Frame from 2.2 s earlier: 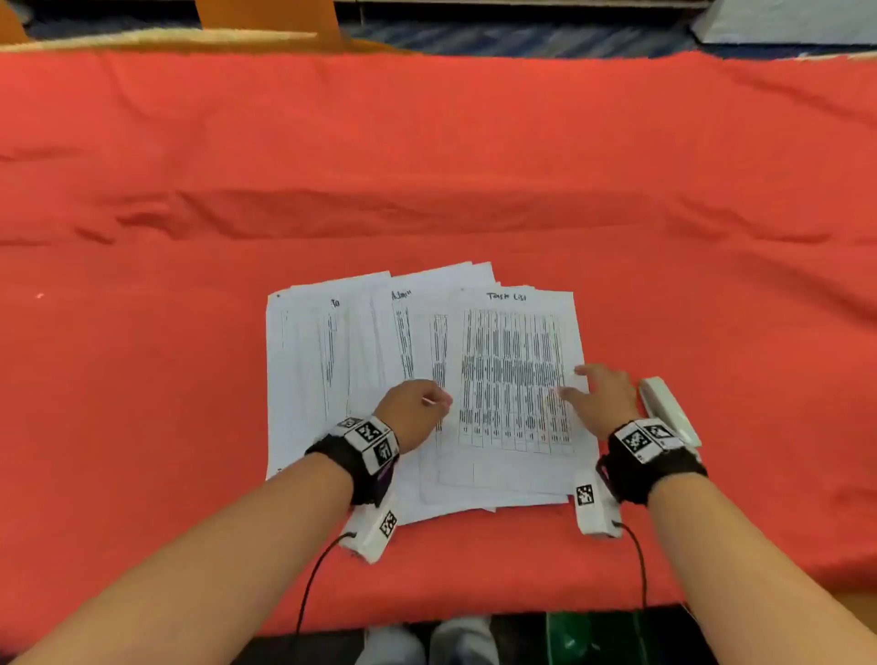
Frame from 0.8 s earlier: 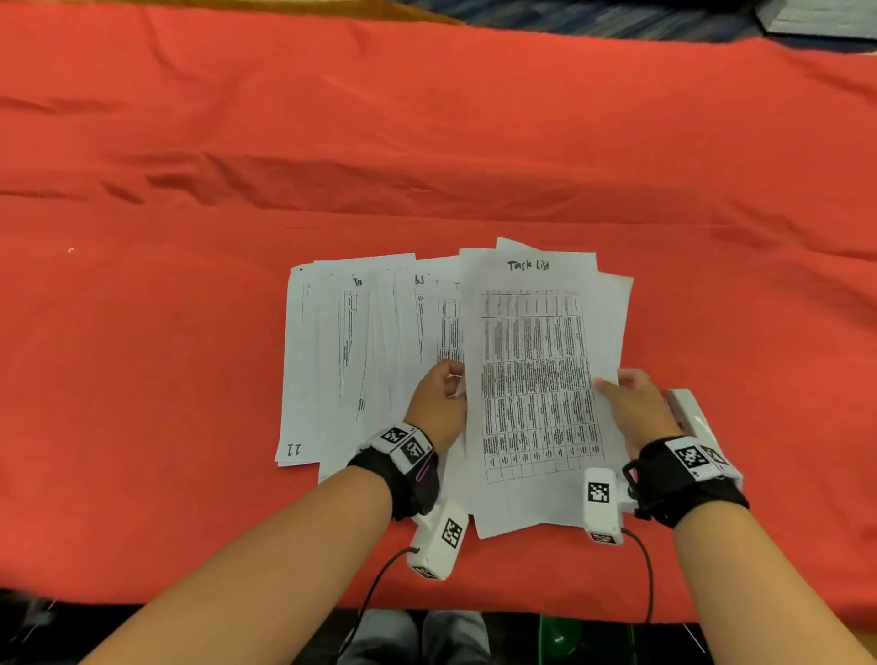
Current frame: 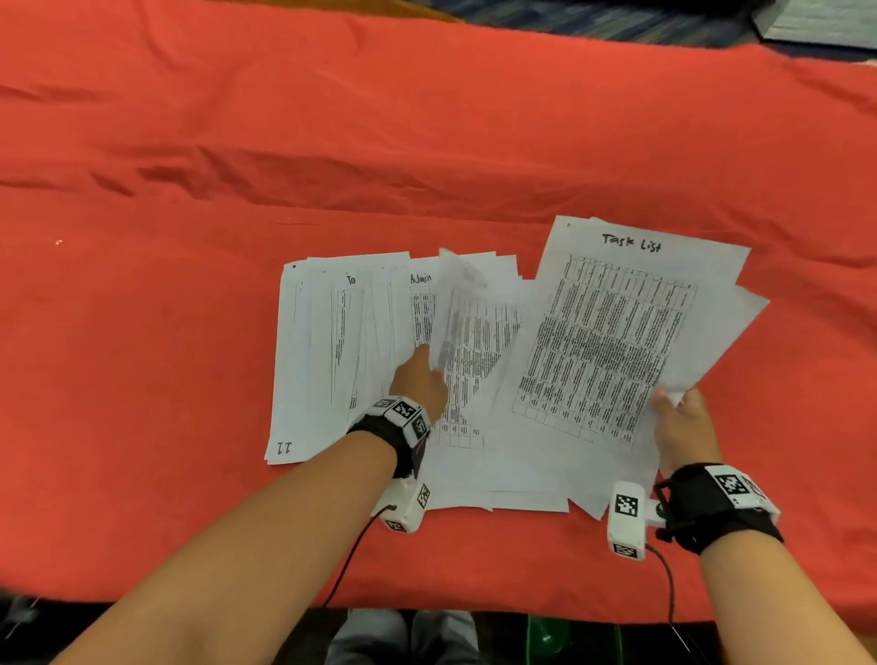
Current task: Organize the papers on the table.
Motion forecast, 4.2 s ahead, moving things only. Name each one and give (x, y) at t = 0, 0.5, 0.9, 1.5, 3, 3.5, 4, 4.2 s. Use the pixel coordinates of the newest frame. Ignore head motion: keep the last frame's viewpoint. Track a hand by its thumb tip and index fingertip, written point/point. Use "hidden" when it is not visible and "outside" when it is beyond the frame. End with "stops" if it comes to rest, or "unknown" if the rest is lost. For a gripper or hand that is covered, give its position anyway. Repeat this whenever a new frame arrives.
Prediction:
stack of printed papers: (607, 352) (532, 349) (548, 362) (566, 354) (575, 367) (563, 365) (527, 345) (508, 347)
left hand: (435, 368)/(427, 350) (445, 357)/(453, 342) (441, 358)/(434, 354) (411, 360)/(403, 335) (413, 371)/(414, 375) (396, 389)/(397, 349) (430, 357)/(441, 323) (442, 318)/(434, 312)
right hand: (653, 390)/(652, 380) (590, 371)/(594, 366) (595, 391)/(593, 369) (607, 398)/(604, 370) (625, 395)/(629, 371) (612, 391)/(616, 366) (583, 363)/(587, 344) (555, 350)/(573, 322)

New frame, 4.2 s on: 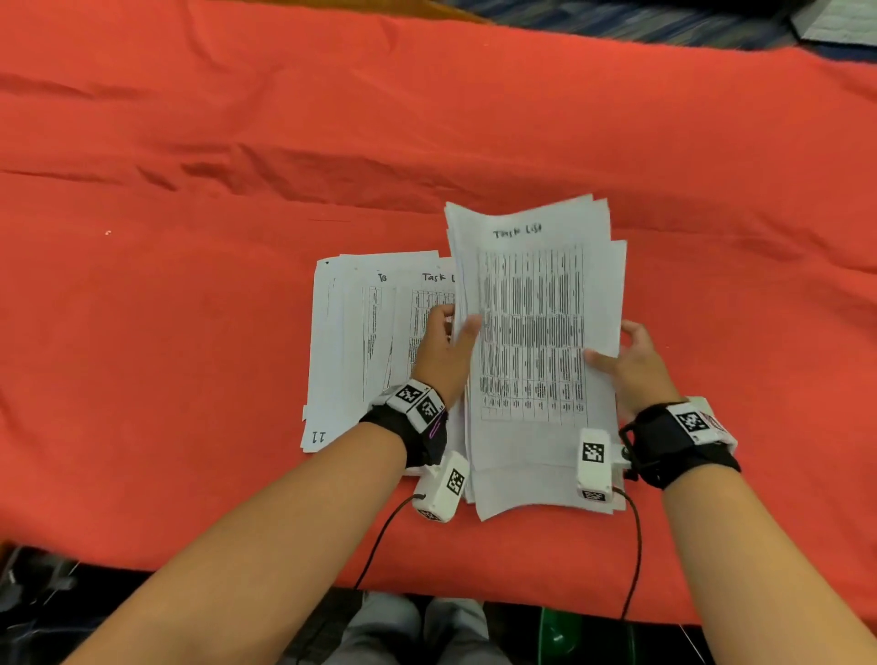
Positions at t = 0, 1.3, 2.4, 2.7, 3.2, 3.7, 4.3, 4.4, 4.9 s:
stack of printed papers: (536, 346) (498, 286) (495, 284) (489, 295) (495, 283) (497, 286) (324, 307) (303, 318) (297, 331)
sheaf of Task List sheets: (415, 322) (415, 322) (415, 322) (415, 322) (415, 322) (415, 322) (415, 322) (448, 377) (465, 378)
left hand: (474, 315)/(465, 309) (438, 265)/(413, 239) (425, 283)/(429, 263) (421, 302)/(407, 274) (432, 295)/(425, 275) (433, 327)/(430, 306) (285, 348)/(282, 339) (264, 361)/(260, 349) (257, 371)/(253, 361)
right hand: (583, 351)/(601, 324) (542, 277)/(552, 254) (528, 300)/(537, 281) (521, 322)/(531, 302) (521, 330)/(531, 310) (508, 339)/(513, 327) (507, 373)/(546, 361) (505, 389)/(550, 371) (548, 388)/(557, 397)

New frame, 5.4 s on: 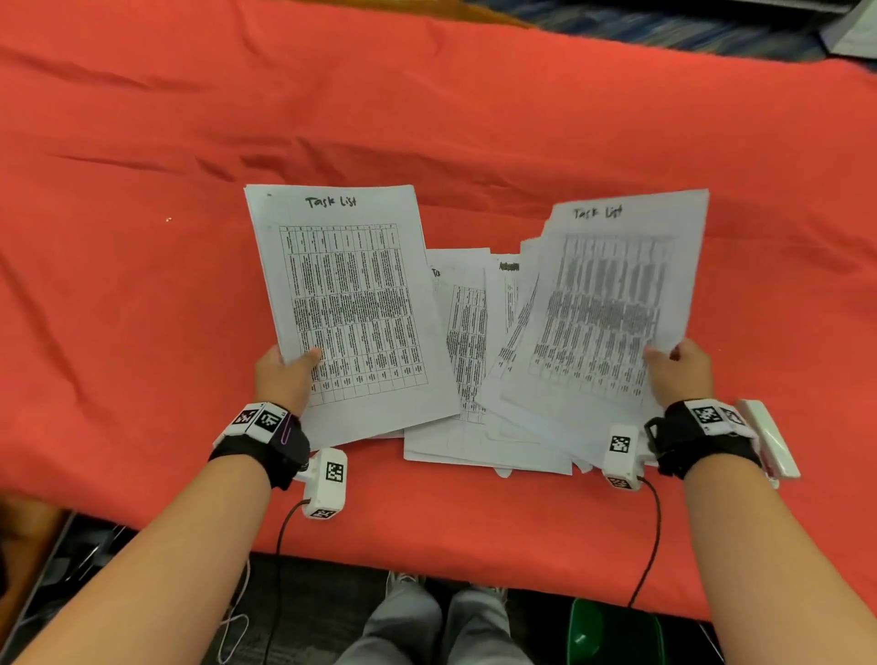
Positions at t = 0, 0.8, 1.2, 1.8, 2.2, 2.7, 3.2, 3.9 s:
stack of printed papers: (355, 311) (352, 315) (347, 314) (394, 302) (463, 306) (463, 307) (387, 304) (297, 316)
sheaf of Task List sheets: (600, 322) (541, 359) (558, 336) (542, 269) (483, 289) (465, 294) (391, 297) (299, 311)
sheaf of I.T sheets: hidden hidden hidden hidden hidden hidden (522, 352) (512, 326)
left hand: (316, 348)/(310, 339) (311, 353)/(304, 341) (307, 349)/(300, 339) (374, 335)/(372, 318) (379, 335)/(397, 336) (389, 340)/(412, 327) (334, 342)/(336, 317) (248, 364)/(243, 341)
right hand: (652, 348)/(644, 344) (589, 370)/(613, 360) (618, 348)/(617, 334) (592, 300)/(591, 279) (534, 314)/(538, 290) (526, 306)/(521, 281) (525, 328)/(545, 320) (552, 333)/(558, 328)

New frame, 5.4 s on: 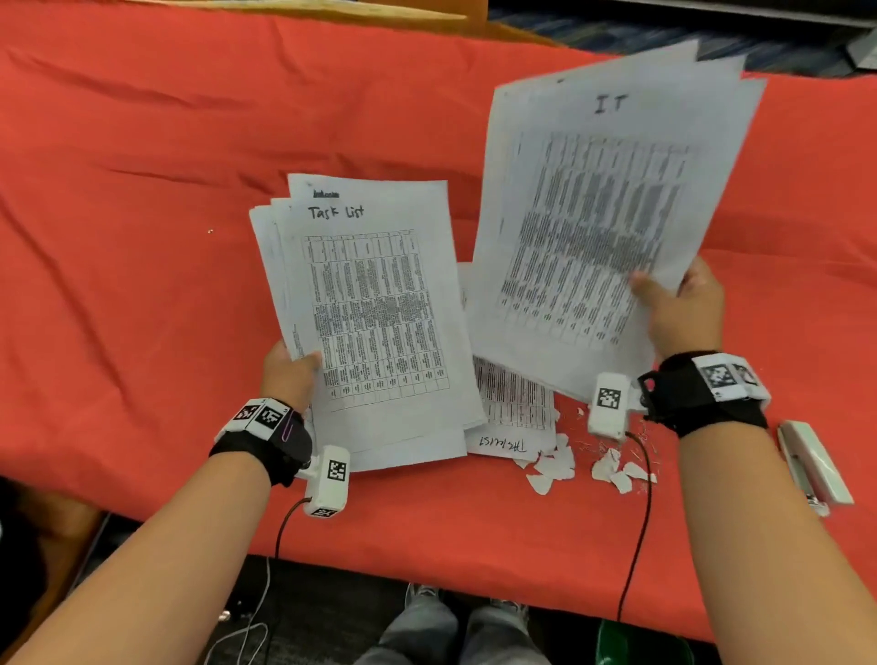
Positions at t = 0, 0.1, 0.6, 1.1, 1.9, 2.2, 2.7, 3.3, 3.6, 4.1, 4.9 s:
stack of printed papers: (373, 322) (358, 323) (477, 319) (460, 322) (310, 320) (321, 314) (466, 297) (572, 254) (573, 277) (594, 302) (601, 285)
sheaf of I.T sheets: (600, 233) (625, 211) (497, 312) (468, 318) hidden hidden hidden hidden hidden hidden hidden
thin sheaf of printed sheets: (510, 404) (510, 404) hidden hidden (483, 345) (492, 329) hidden hidden hidden hidden hidden
left hand: (316, 356)/(318, 331) (307, 358)/(306, 335) (387, 348)/(389, 322) (412, 350)/(399, 331) (277, 356)/(264, 338) (286, 351)/(274, 333) (405, 327)/(402, 310) (489, 296)/(473, 261) (498, 287)/(487, 261) (529, 282)/(496, 251) (541, 274)/(533, 252)
right hand: (631, 276)/(641, 251) (654, 262)/(670, 232) (546, 325)/(551, 306) (512, 328)/(523, 302) (529, 346)/(545, 339) (536, 334)/(539, 318) (542, 332)/(537, 303) (636, 313)/(641, 282) (634, 317)/(639, 288) (634, 306)/(651, 271) (619, 305)/(639, 278)

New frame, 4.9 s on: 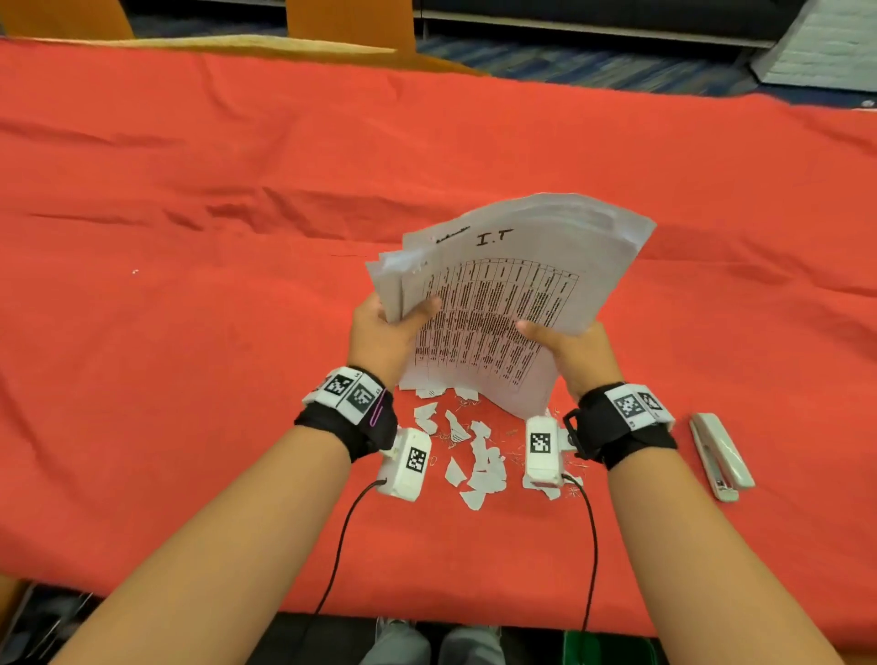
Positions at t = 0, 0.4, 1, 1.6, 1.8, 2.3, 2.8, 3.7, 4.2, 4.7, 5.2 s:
stack of printed papers: (496, 304) (451, 220) (510, 314) (493, 340) (495, 325) (490, 330) (492, 334) (497, 351) (493, 345) (501, 345) (495, 334)
left hand: (439, 298)/(429, 278) (395, 247)/(379, 241) (381, 350)/(379, 321) (404, 345)/(388, 324) (416, 334)/(404, 316) (401, 323)/(390, 308) (404, 322)/(388, 305) (390, 307)/(388, 328) (392, 309)/(387, 333) (409, 311)/(397, 328) (421, 342)/(411, 326)
right hand: (517, 322)/(533, 294) (556, 340)/(565, 331) (602, 347)/(600, 332) (592, 355)/(588, 327) (570, 342)/(571, 317) (567, 338)/(567, 329) (569, 343)/(578, 328) (614, 309)/(616, 331) (605, 306)/(610, 327) (610, 300)/(626, 299) (559, 350)/(570, 328)

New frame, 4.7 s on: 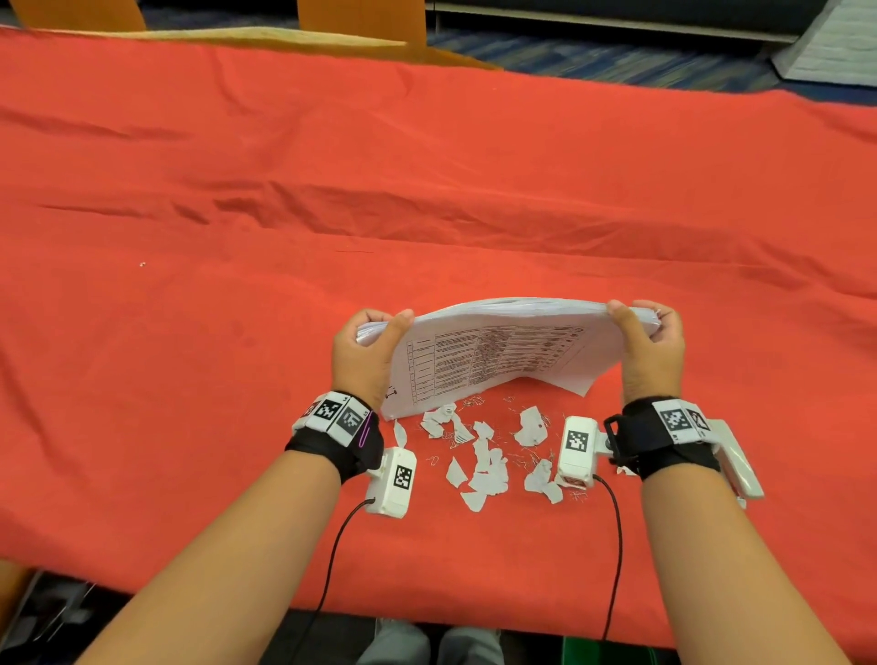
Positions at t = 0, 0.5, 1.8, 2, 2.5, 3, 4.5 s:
stack of printed papers: (504, 347) (499, 335) (506, 335) (503, 353) (512, 318) (569, 288) (544, 333)
left hand: (411, 311)/(399, 327) (424, 341)/(413, 325) (425, 347)/(413, 322) (421, 363)/(406, 338) (450, 302)/(442, 294) (464, 260)/(459, 246) (447, 241)/(452, 236)
right hand: (618, 303)/(635, 302) (565, 353)/(576, 330) (573, 370)/(581, 333) (572, 384)/(581, 347) (605, 300)/(689, 237) (618, 272)/(619, 261) (620, 307)/(607, 283)

